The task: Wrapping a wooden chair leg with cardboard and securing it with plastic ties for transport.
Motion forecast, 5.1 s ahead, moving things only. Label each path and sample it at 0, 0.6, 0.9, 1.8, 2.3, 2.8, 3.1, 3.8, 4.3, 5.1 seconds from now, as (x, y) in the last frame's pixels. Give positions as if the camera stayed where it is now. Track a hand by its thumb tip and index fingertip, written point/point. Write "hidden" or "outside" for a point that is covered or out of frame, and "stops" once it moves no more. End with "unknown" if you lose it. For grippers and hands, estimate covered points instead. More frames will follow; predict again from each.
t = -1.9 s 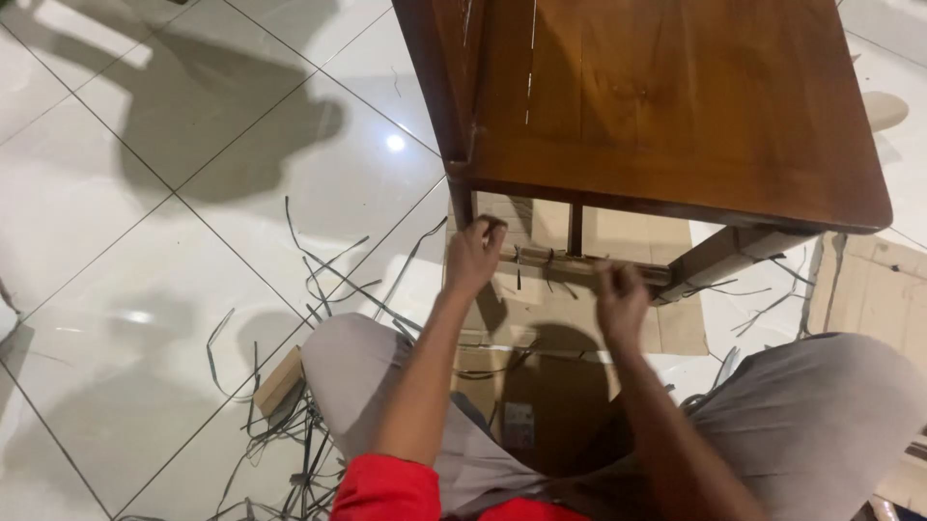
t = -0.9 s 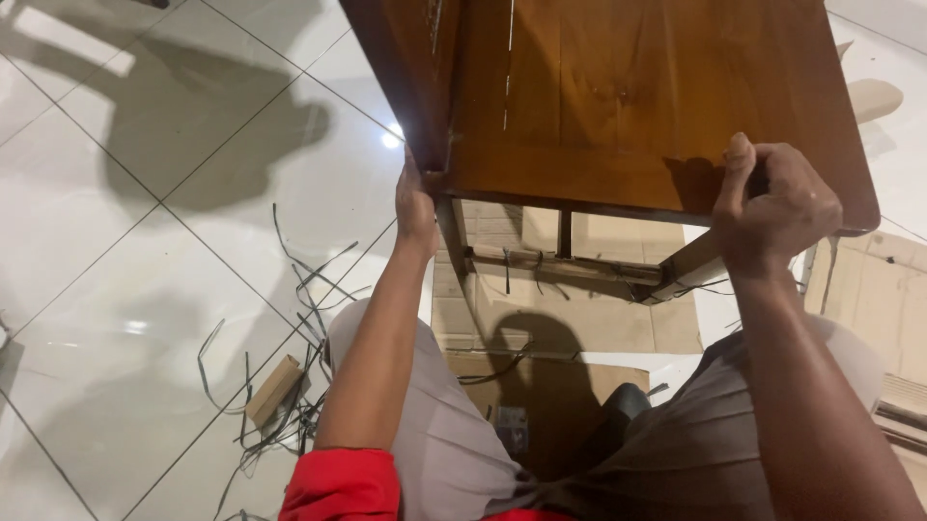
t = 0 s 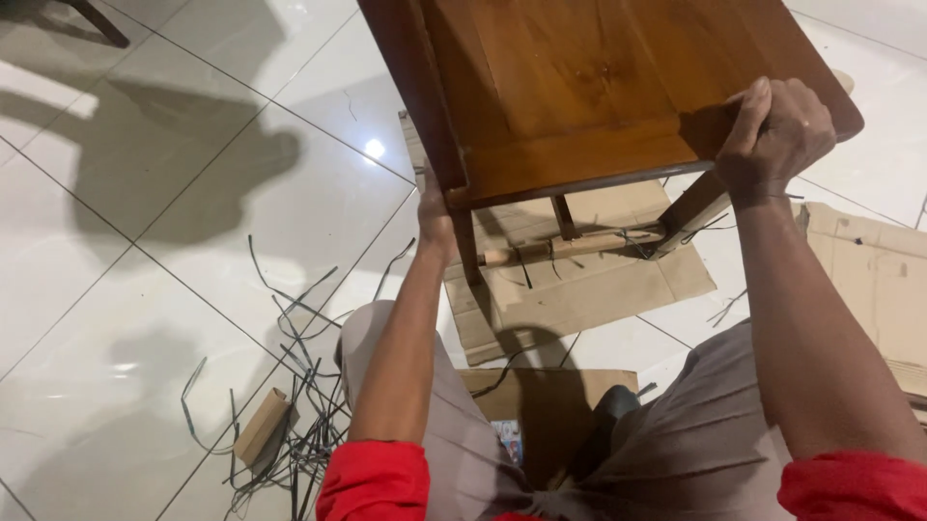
left hand: (447, 172)/(447, 153) (445, 201)/(478, 215) (446, 206)/(478, 220) (483, 290)/(481, 292) (599, 323)/(595, 312) (689, 387)/(687, 371) (701, 381)/(693, 365) (680, 350)/(677, 347) stops
right hand: (770, 83)/(741, 118) (799, 95)/(759, 128) (806, 100)/(761, 120) (584, 225)/(601, 198) (599, 310)/(598, 299) (650, 369)/(656, 382) (667, 367)/(674, 364) (779, 383)/(778, 395) (795, 371)/(796, 404) (744, 373)/(753, 381)

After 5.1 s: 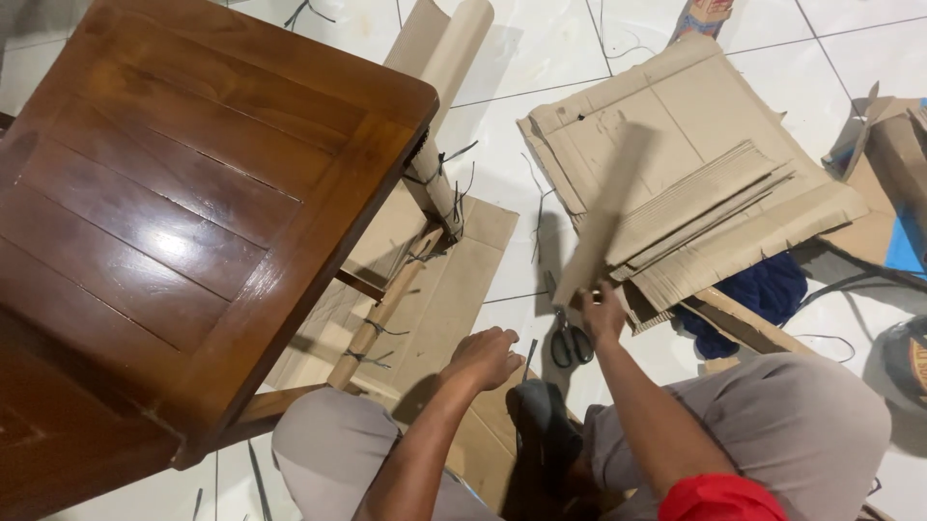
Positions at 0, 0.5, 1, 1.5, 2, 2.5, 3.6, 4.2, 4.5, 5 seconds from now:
narrow corrugated cardboard strip: (604, 214) (470, 237) stops
wide cardboard wrapping piece: (684, 205) (684, 205) (680, 211) (541, 248) (494, 298) (471, 316) (191, 403) (190, 404) (188, 413) (201, 395)
left hand: (511, 354)/(513, 340) (516, 355)/(513, 340) (517, 353)/(514, 339) (498, 320)/(493, 292) (472, 331)/(469, 285) (425, 333)/(439, 325) (229, 397)/(172, 394) (220, 379)/(166, 371) (229, 385)/(164, 381) (249, 371)/(204, 359)
right hand: (580, 292)/(592, 288) (604, 266)/(620, 258) (612, 272)/(627, 274) (491, 347)/(498, 345) (519, 317)/(537, 278) (445, 336)/(454, 307) (237, 398)/(227, 352) (251, 405)/(234, 357) (263, 410)/(240, 369) (249, 405)/(236, 361)

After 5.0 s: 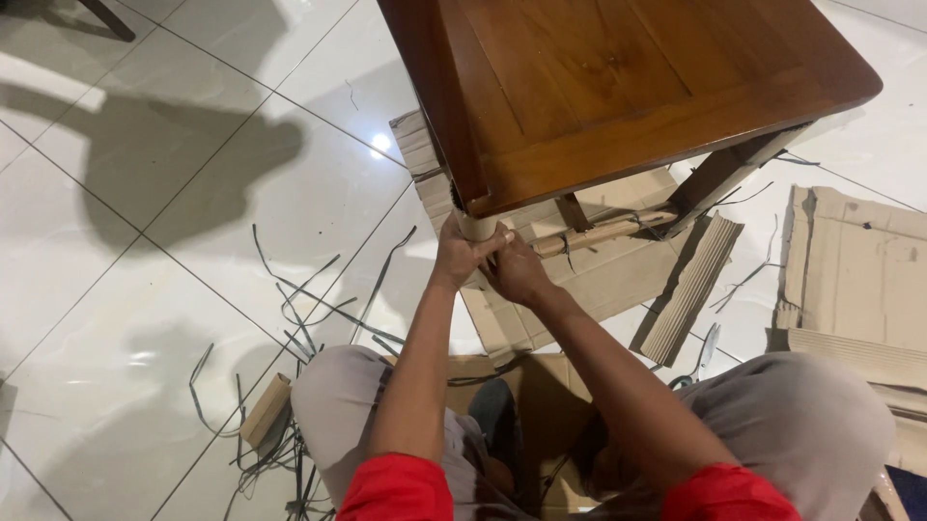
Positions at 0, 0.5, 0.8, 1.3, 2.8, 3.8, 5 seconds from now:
brown wooden chair: (594, 87) (594, 87) (594, 87) (594, 87) (599, 72) (572, 56) (546, 72)
wide cardboard wrapping piece: (477, 227) (476, 229) (476, 230) (478, 226) (482, 229) (556, 218) (573, 240)
flat cardboard mat: (572, 263) (572, 263) (572, 263) (572, 263) (572, 263) (578, 235) (521, 225)
left hand: (511, 239)/(490, 207) (502, 226)/(463, 193) (506, 229)/(484, 203) (502, 227)/(485, 201) (506, 231)/(489, 197) (584, 214)/(556, 200) (603, 250)/(581, 226)
right hand: (476, 262)/(491, 226) (491, 268)/(484, 241) (486, 265)/(485, 247) (481, 264)/(489, 250) (622, 143)/(675, 147) (685, 86)/(685, 90) (597, 252)/(595, 229)

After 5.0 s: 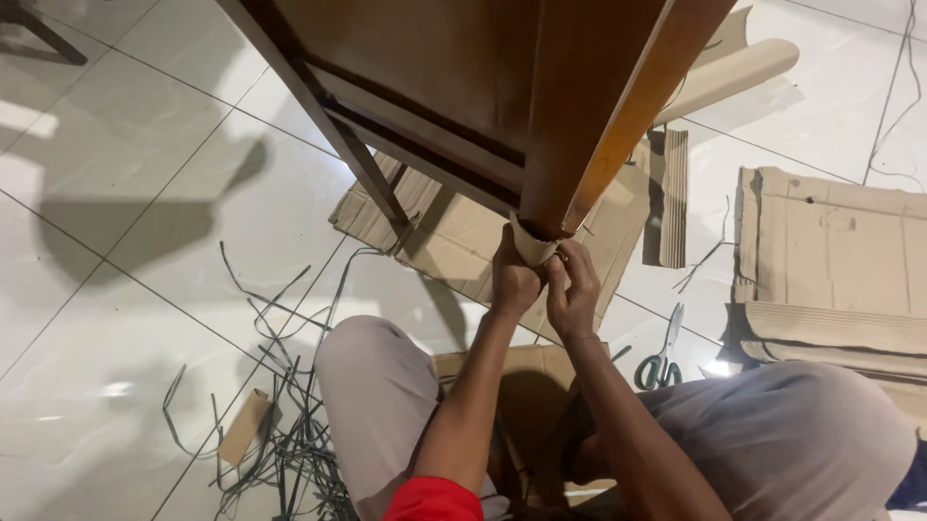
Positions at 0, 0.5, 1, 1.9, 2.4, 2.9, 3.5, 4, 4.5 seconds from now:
left hand: (562, 255)/(540, 233) (518, 262)/(511, 234) (523, 257)/(518, 224) (541, 259)/(535, 229) (499, 234)/(519, 228) (532, 259)/(520, 228) (525, 251)/(527, 238) (544, 265)/(541, 245) (521, 243)/(536, 232)
right hand: (555, 257)/(552, 235) (536, 257)/(551, 235) (540, 258)/(549, 234) (525, 270)/(546, 243) (525, 268)/(547, 241) (525, 270)/(544, 242) (520, 274)/(533, 246) (523, 275)/(527, 249) (526, 267)/(549, 235)

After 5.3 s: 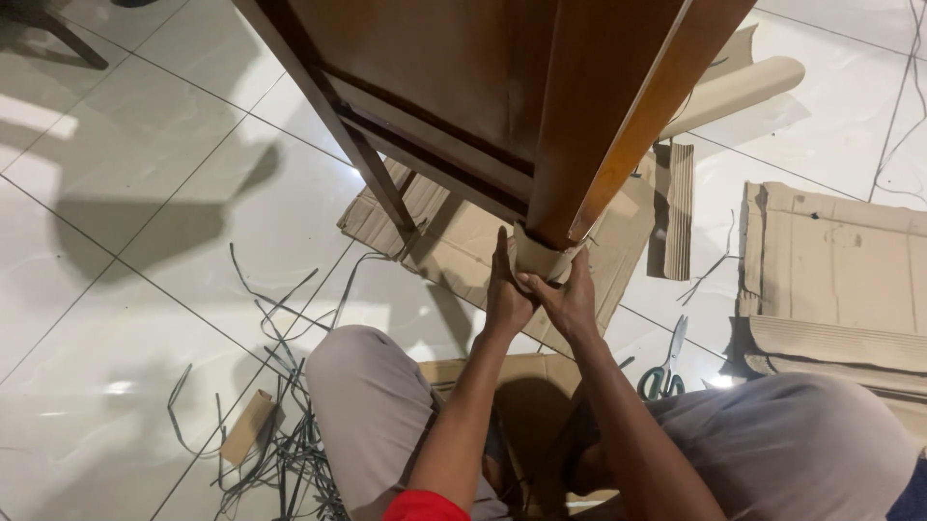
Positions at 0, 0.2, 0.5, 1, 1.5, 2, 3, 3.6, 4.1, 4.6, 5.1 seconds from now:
black plastic tie: hidden hidden hidden hidden hidden hidden hidden (256, 352) (258, 314) (335, 310) (374, 306)
left hand: (545, 288)/(501, 231) (548, 291)/(503, 236) (551, 290)/(508, 237) (548, 295)/(508, 243) (536, 311)/(498, 253) (492, 319)/(471, 296) (370, 355)/(357, 349) (287, 371)/(281, 363) (274, 329)/(268, 321) (349, 315)/(338, 306) (387, 302)/(382, 297)
right hand: (519, 275)/(564, 234) (517, 279)/(572, 231) (526, 279)/(566, 238) (529, 281)/(566, 244) (529, 287)/(586, 252) (534, 340)/(546, 323) (419, 367)/(426, 374) (430, 364)/(437, 366) (421, 358)/(427, 362) (380, 317)/(381, 313) (386, 332)/(387, 332)

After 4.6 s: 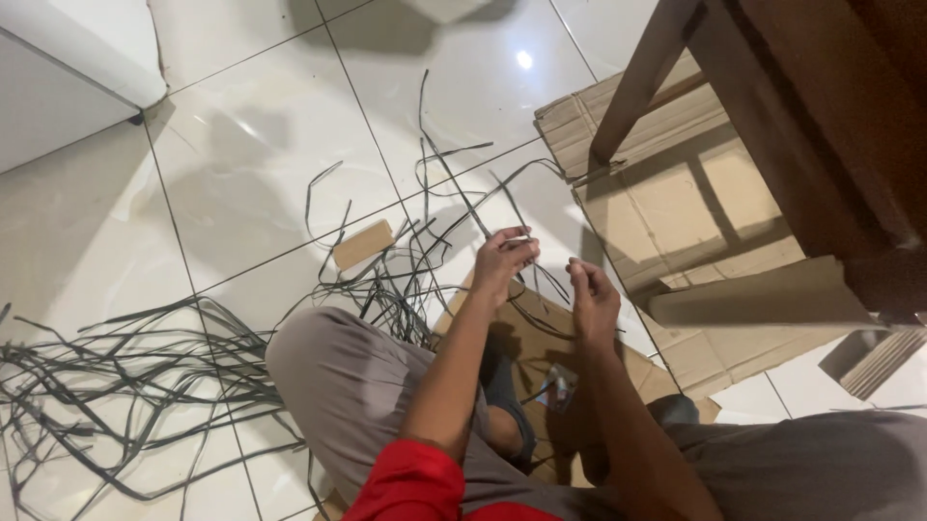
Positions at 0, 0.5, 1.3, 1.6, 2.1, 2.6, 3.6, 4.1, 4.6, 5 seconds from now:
wide cardboard wrapping piece: (753, 295) (753, 295) (753, 295) (744, 287) (742, 281) (754, 278) (776, 281) stops
black plastic tie: (524, 232) (569, 251) (693, 347) (801, 343) (791, 315) (754, 307) (740, 289) (748, 303) stops
left hand: (537, 245)/(526, 229) (578, 253)/(570, 245) (712, 293)/(700, 257) (772, 327)/(742, 255) (750, 306)/(760, 261) (755, 314)/(768, 256) (751, 279)/(745, 280) (751, 293)/(743, 293) (743, 308)/(732, 307) (737, 313)/(740, 308)
right hand: (572, 266)/(569, 261) (576, 285)/(573, 285) (704, 370)/(695, 373) (789, 355)/(777, 357) (780, 305)/(793, 283) (737, 295)/(765, 284) (755, 289)/(778, 297) (792, 321)/(792, 302) (730, 326)/(721, 326) (715, 325)/(709, 326)

